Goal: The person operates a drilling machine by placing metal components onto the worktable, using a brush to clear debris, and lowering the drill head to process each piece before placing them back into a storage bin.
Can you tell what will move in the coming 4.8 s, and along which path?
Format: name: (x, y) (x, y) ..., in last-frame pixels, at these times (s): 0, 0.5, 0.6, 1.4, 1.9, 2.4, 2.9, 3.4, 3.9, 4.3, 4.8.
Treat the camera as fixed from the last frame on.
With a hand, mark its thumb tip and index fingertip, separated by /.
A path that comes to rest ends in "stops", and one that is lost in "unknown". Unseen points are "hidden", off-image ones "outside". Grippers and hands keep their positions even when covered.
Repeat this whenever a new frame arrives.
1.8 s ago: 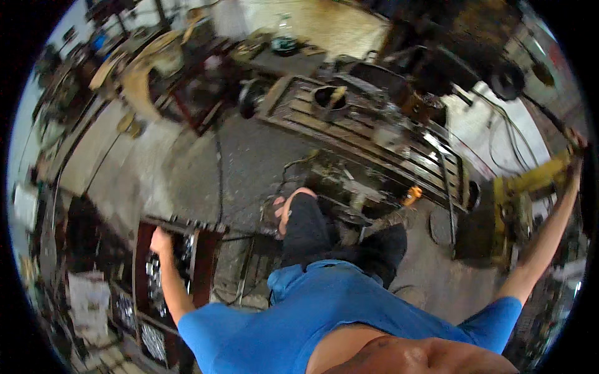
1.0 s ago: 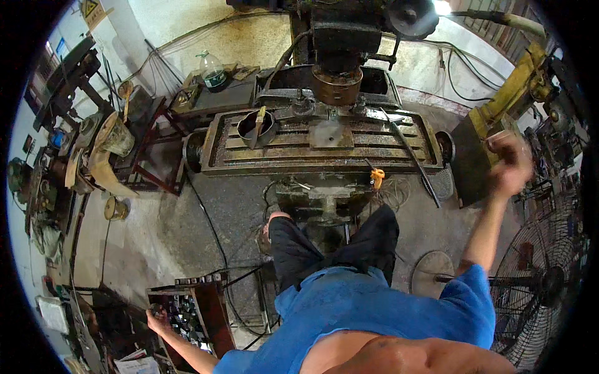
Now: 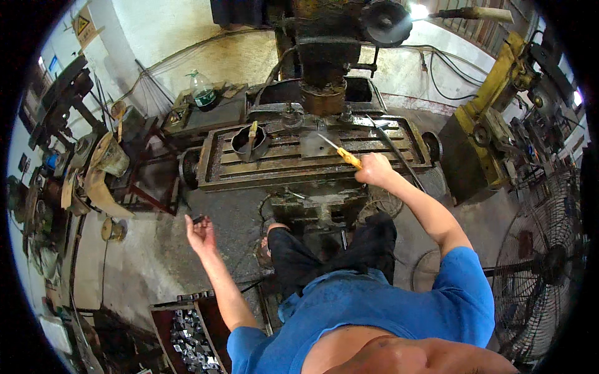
yellow air blow gun: (347, 156) (339, 180) (314, 216) (285, 243) (357, 146) (354, 214) (368, 196) (364, 175) (367, 181) stops
long drill feed lever with pale grip: (472, 13) (472, 13) (472, 13) (472, 13) (472, 13) (472, 13) (472, 13) (472, 13) (472, 13) (472, 13) (466, 29)
small machined metal block: (197, 220) (201, 212) (202, 210) (221, 231) (287, 173) (275, 212) (308, 196) (321, 139) (321, 130) (321, 129) (316, 126)
left hand: (186, 217)/(193, 217) (196, 218)/(199, 210) (198, 218)/(202, 211) (212, 228)/(218, 227) (288, 166)/(287, 168) (278, 203)/(277, 207) (312, 192)/(308, 197) (322, 146)/(313, 141) (317, 137)/(317, 132) (319, 135)/(319, 131) (318, 132)/(307, 130)
right hand: (363, 173)/(366, 166) (354, 197)/(360, 189) (336, 226)/(339, 215) (320, 248)/(317, 237) (364, 162)/(368, 164) (378, 226)/(376, 219) (390, 214)/(387, 207) (368, 184)/(369, 179) (387, 196)/(383, 188) (435, 141)/(427, 130) (516, 49)/(506, 26)

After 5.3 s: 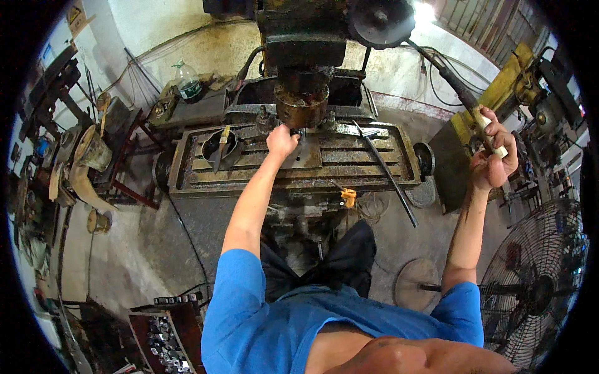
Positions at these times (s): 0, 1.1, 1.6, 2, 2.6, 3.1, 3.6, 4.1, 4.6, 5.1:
yellow air blow gun: (348, 196) (348, 196) (348, 196) (348, 196) (348, 196) (348, 196) (348, 196) (348, 196) (350, 191) (375, 173)
long drill feed lever with pale grip: (467, 97) (461, 101) (462, 101) (456, 97) (456, 108) (453, 100) (463, 94) (513, 57) (492, 32) (492, 32)
small machined metal block: (295, 133) (293, 132) (189, 256) (147, 320) hidden hidden hidden hidden hidden hidden
small machined metal block: hidden hidden hidden hidden (161, 310) (130, 325) (107, 267) (154, 211) (148, 238) (166, 235)
left hand: (298, 136)/(287, 136) (296, 137)/(285, 136) (185, 246)/(178, 234) (151, 321)/(148, 320) (162, 315)/(153, 308) (137, 327)/(127, 325) (100, 274)/(100, 264) (149, 210)/(146, 208) (141, 233)/(144, 236) (156, 233)/(159, 231)
right hand: (497, 149)/(494, 143) (485, 152)/(485, 149) (490, 139)/(485, 124) (482, 138)/(480, 125) (473, 143)/(469, 135) (484, 144)/(477, 140) (495, 134)/(489, 131) (530, 52)/(526, 48) (350, 206)/(350, 205) (369, 194)/(365, 177)

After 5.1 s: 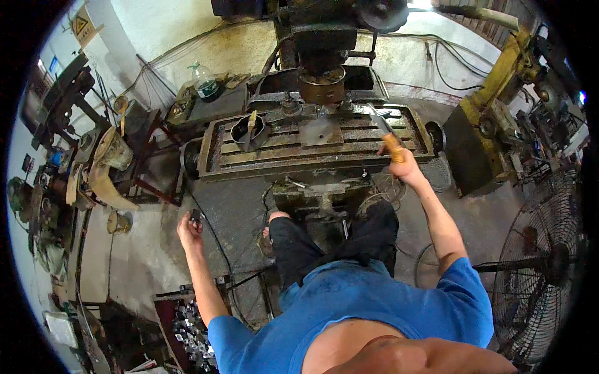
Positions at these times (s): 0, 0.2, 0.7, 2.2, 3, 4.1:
yellow air blow gun: (392, 146) (350, 144) (355, 156) (369, 170) stops
long drill feed lever with pale grip: (474, 12) (474, 12) (474, 12) (474, 12) (456, 72) (459, 77)
small wooden-handled brush: (251, 126) (251, 126) (251, 126) (251, 126) (251, 126) (308, 119)
small machined metal block: (196, 216) (210, 208) (258, 181) (314, 116) (309, 115) hidden
left hand: (186, 214)/(189, 213) (200, 204)/(203, 203) (263, 170)/(263, 171) (319, 121)/(311, 115) (311, 120)/(303, 116) (306, 118)/(304, 116)
right hand: (388, 165)/(383, 150) (363, 160)/(369, 155) (370, 169)/(376, 166) (481, 67)/(476, 45) (484, 111)/(483, 112) (482, 121)/(482, 117)

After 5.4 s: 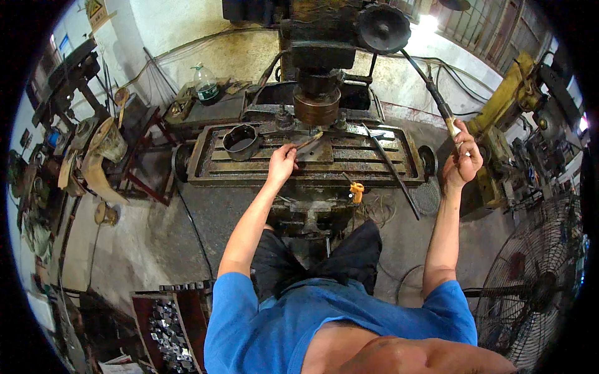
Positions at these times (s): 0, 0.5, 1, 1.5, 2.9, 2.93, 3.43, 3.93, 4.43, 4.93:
yellow air blow gun: (357, 191) (357, 191) (357, 191) (357, 191) (327, 139) (339, 136) (363, 192) (350, 207) (341, 213) (235, 251)
long drill feed lever with pale grip: (444, 108) (455, 102) (469, 77) (471, 58) stops
small wooden-handled brush: (308, 142) (311, 136) (308, 134) (282, 138) (242, 136) stops
small machined metal block: hidden hidden hidden hidden hidden hidden hidden (158, 298) (140, 311) (167, 242)
left hand: (295, 148)/(296, 145) (298, 145)/(299, 142) (300, 140)/(298, 135) (272, 150)/(272, 143) (137, 303)/(134, 299) (140, 304)/(136, 300) (160, 301)/(156, 300) (161, 300)/(154, 299) (142, 303)/(138, 301) (167, 241)/(167, 238)
right hand: (462, 150)/(460, 154) (472, 138)/(473, 142) (503, 100)/(497, 105) (492, 129)/(501, 112) (333, 150)/(342, 145) (339, 151)/(348, 146) (376, 207)/(382, 202) (366, 219)/(371, 214) (355, 228)/(357, 220) (258, 261)/(259, 250)

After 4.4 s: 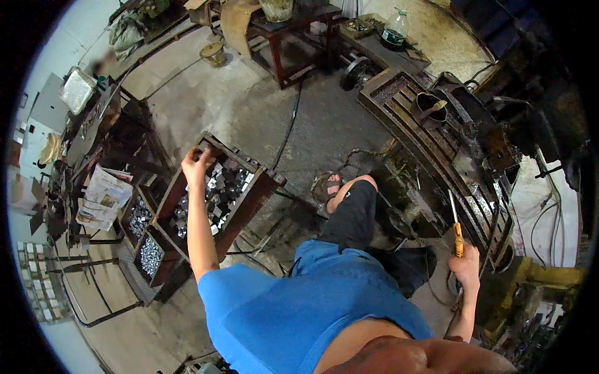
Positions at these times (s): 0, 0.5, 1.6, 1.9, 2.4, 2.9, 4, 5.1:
yellow air blow gun: (459, 239) (374, 190) (500, 234) (466, 222) (462, 231) stops
long drill feed lever with pale grip: hidden hidden hidden hidden hidden hidden (572, 251) (557, 245)
small machined metal block: (197, 154) (314, 124) (467, 161) (462, 156) (469, 160) (470, 154) (468, 153) (204, 145)
left hand: (209, 149)/(204, 144) (318, 124)/(316, 121) (463, 165)/(463, 156) (461, 158)/(464, 153) (465, 162)/(468, 158) (467, 158)/(463, 148) (468, 159)/(461, 150) (211, 149)/(210, 143)
right hand: (453, 258)/(458, 253) (385, 216)/(391, 207) (488, 241)/(490, 229) (461, 231)/(461, 225) (453, 255)/(455, 248) unknown

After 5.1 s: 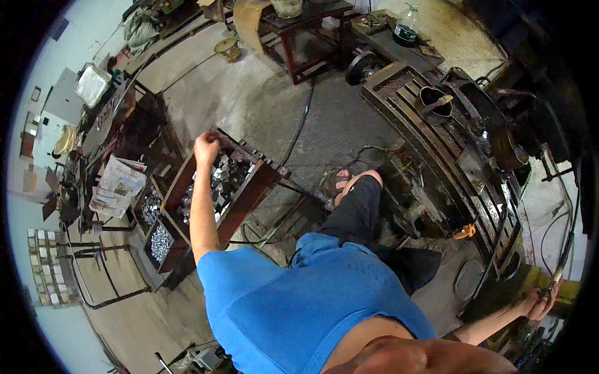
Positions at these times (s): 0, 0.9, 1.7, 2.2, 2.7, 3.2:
yellow air blow gun: (466, 231) (466, 231) (466, 231) (466, 231) (461, 229) (491, 237)
small machined metal block: hidden hidden (216, 103) (310, 57) (335, 106) (305, 108)
left hand: (219, 140)/(219, 135) (219, 160)/(220, 158) (209, 109)/(211, 104) (297, 61)/(303, 61) (343, 104)/(338, 103) (310, 99)/(307, 104)

